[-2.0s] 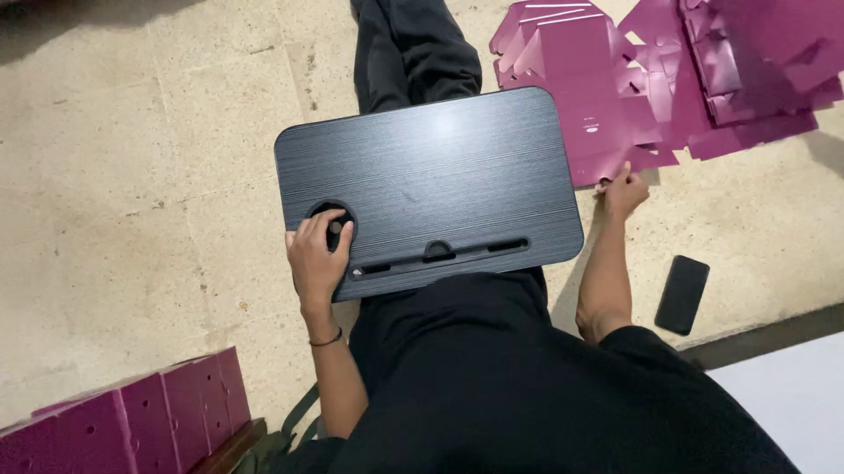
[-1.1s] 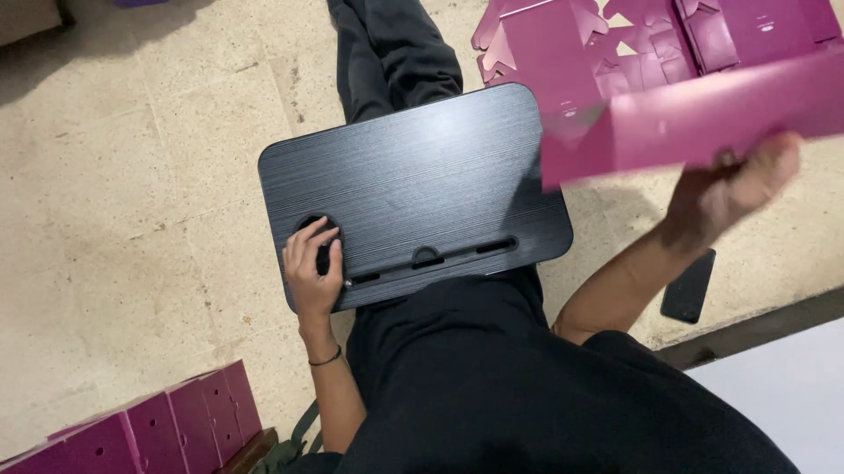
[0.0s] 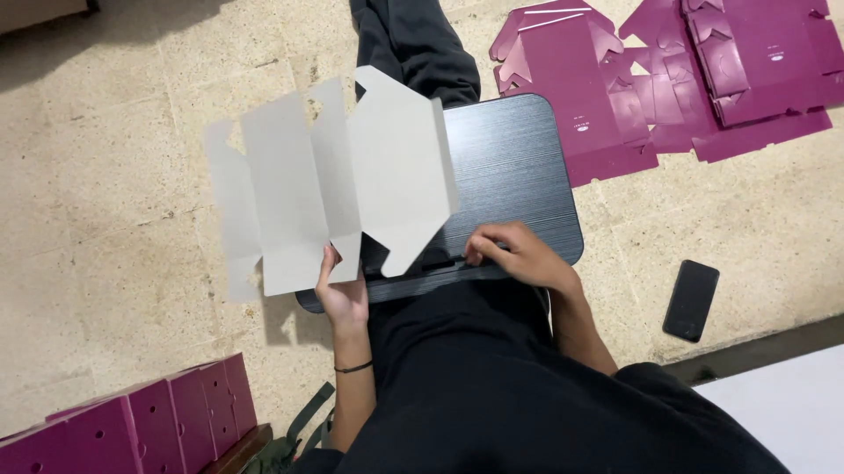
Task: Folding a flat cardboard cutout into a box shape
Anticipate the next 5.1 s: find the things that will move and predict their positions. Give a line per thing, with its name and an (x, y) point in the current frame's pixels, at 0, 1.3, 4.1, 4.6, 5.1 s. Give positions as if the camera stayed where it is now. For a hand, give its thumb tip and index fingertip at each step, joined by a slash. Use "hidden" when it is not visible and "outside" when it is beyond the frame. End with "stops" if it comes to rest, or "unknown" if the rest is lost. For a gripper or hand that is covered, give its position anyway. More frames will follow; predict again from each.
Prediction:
magenta and white cardboard box cutout: (330, 184) (368, 160) (414, 165) stops
left hand: (327, 239)/(337, 243) (346, 231)/(354, 233) unknown
right hand: (469, 240)/(467, 259) (481, 247)/(464, 244) (419, 240)/(440, 248) (418, 239)/(438, 245) (441, 226)/(439, 266)

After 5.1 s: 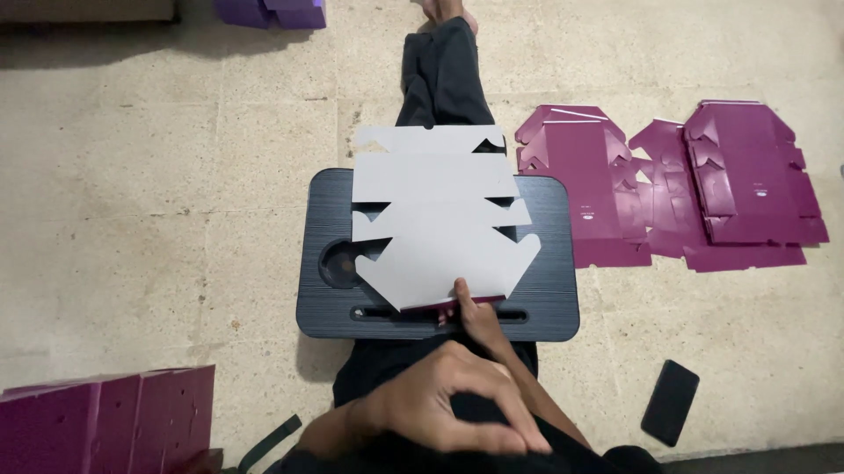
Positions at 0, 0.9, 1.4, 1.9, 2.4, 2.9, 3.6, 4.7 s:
magenta and white cardboard box cutout: (438, 215) (415, 203) (419, 217) (423, 232) (419, 233) (418, 232) (417, 231) (405, 231)
left hand: (519, 444)/(530, 441) (414, 280)/(419, 308) (411, 282)/(417, 307) (426, 297)/(429, 311) stops
right hand: (456, 280)/(445, 317) (435, 295)/(434, 310) (449, 292)/(436, 304) (450, 293)/(437, 309) (463, 290)/(437, 314) (477, 288)/(452, 309) (473, 282)/(449, 303) (456, 291)/(440, 308)

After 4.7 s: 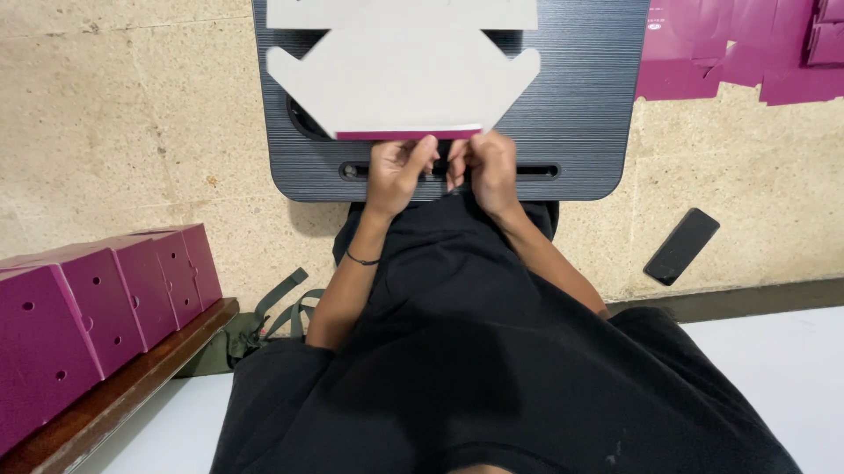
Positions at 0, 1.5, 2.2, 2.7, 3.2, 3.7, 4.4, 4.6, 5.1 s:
magenta and white cardboard box cutout: (402, 46) (398, 56) (420, 55) (425, 59) (448, 58) (457, 59) (486, 61) (496, 63) (504, 62)
left hand: (434, 140)/(438, 162) (441, 142)/(445, 176) (428, 138)/(428, 163) (407, 135)/(436, 175) (440, 138)/(443, 173) (399, 129)/(423, 170) (431, 129)/(426, 158) (417, 125)/(434, 158) (366, 133)/(429, 153)
right hand: (473, 137)/(451, 159) (443, 146)/(445, 192) (460, 146)/(454, 186) (450, 148)/(442, 185) (439, 149)/(446, 181) (440, 150)/(444, 188) (440, 150)/(448, 180) (450, 144)/(446, 173) (461, 138)/(452, 169)

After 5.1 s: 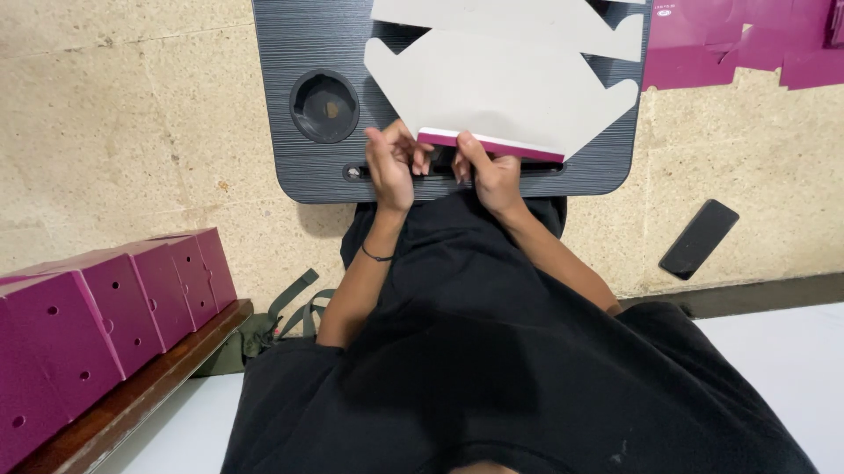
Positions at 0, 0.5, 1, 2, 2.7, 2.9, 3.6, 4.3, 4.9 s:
magenta and white cardboard box cutout: (504, 55) (507, 53) (515, 52) (509, 48) (501, 46) (497, 46) (470, 2) (442, 11) (444, 14)
left hand: (366, 133)/(431, 151) (425, 137)/(436, 145) (433, 133)/(440, 150) (433, 132)/(435, 155) (455, 139)/(450, 154) (457, 138)/(454, 151) (451, 136)/(449, 155) (433, 132)/(433, 161) (451, 137)/(458, 160)
right hand: (463, 135)/(454, 166) (466, 132)/(457, 164) (450, 145)/(452, 164) (467, 138)/(447, 148) (478, 139)/(451, 156) (480, 140)/(449, 154) (463, 140)/(449, 155) (462, 137)/(451, 152) (466, 134)/(448, 160)

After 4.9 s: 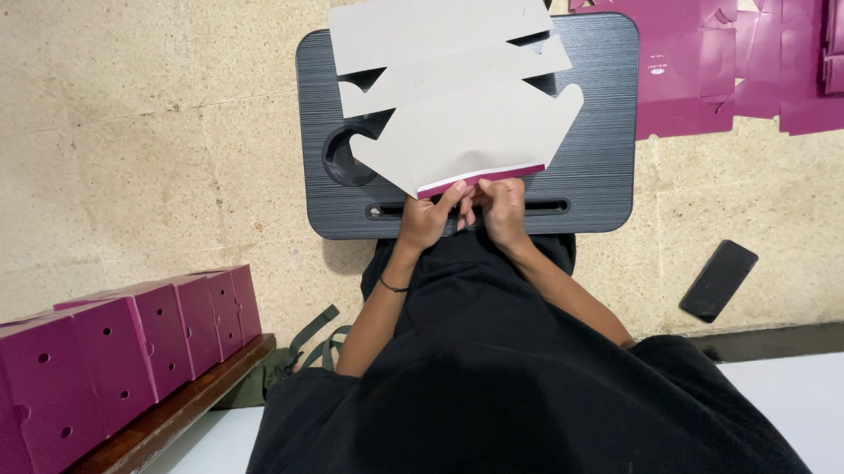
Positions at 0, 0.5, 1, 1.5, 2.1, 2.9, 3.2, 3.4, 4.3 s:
magenta and white cardboard box cutout: (455, 82) (445, 81) (441, 85) (428, 80) (427, 82) (405, 83) (399, 80) (402, 78) (406, 78)
left hand: (463, 182)/(470, 201) (463, 181)/(457, 205) (464, 183)/(467, 213) (452, 185)/(446, 207) (469, 183)/(469, 215) (444, 180)/(444, 212) (446, 180)/(445, 211) (444, 178)/(443, 210) (450, 184)/(447, 207)
right hand: (477, 179)/(461, 202) (472, 184)/(467, 200) (474, 184)/(458, 205) (471, 185)/(465, 199) (467, 187)/(461, 200) (473, 177)/(471, 187) (475, 172)/(474, 178) (482, 170)/(472, 178) (478, 165)/(486, 154)

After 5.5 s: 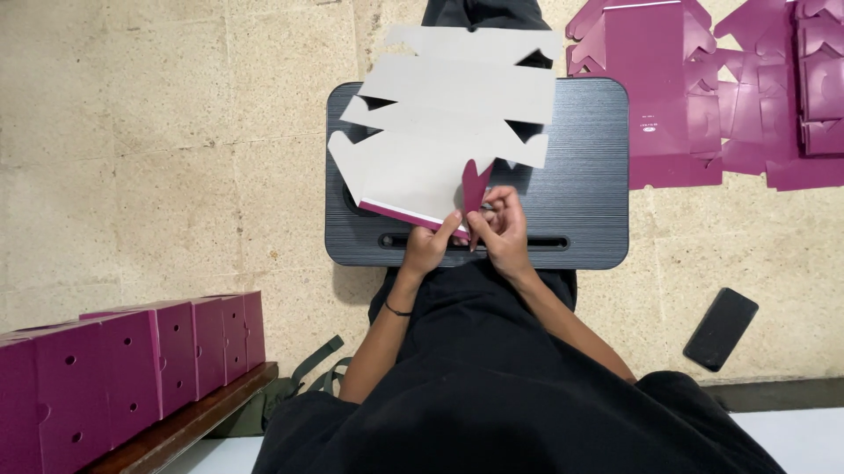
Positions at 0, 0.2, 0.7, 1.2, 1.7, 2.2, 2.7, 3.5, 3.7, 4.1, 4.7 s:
magenta and white cardboard box cutout: (448, 129) (469, 130) (517, 149) (544, 151) (541, 155) (543, 155) (560, 161) (563, 163) (564, 163) (561, 170) (561, 178)
left hand: (459, 215)/(460, 233) (453, 216)/(451, 229) (458, 226)/(454, 231) (459, 212)/(432, 173) (442, 208)/(426, 170) (431, 210)/(433, 174) (462, 211)/(464, 198) (467, 208)/(468, 228) stops
right hand: (470, 214)/(484, 201) (461, 225)/(491, 194) (453, 236)/(466, 227) (467, 211)/(472, 236) (462, 216)/(471, 243) (464, 212)/(473, 242) (482, 202)/(481, 230) (485, 200)/(483, 227) (485, 200)/(483, 228) (477, 205)/(475, 234) (476, 206)/(474, 236)

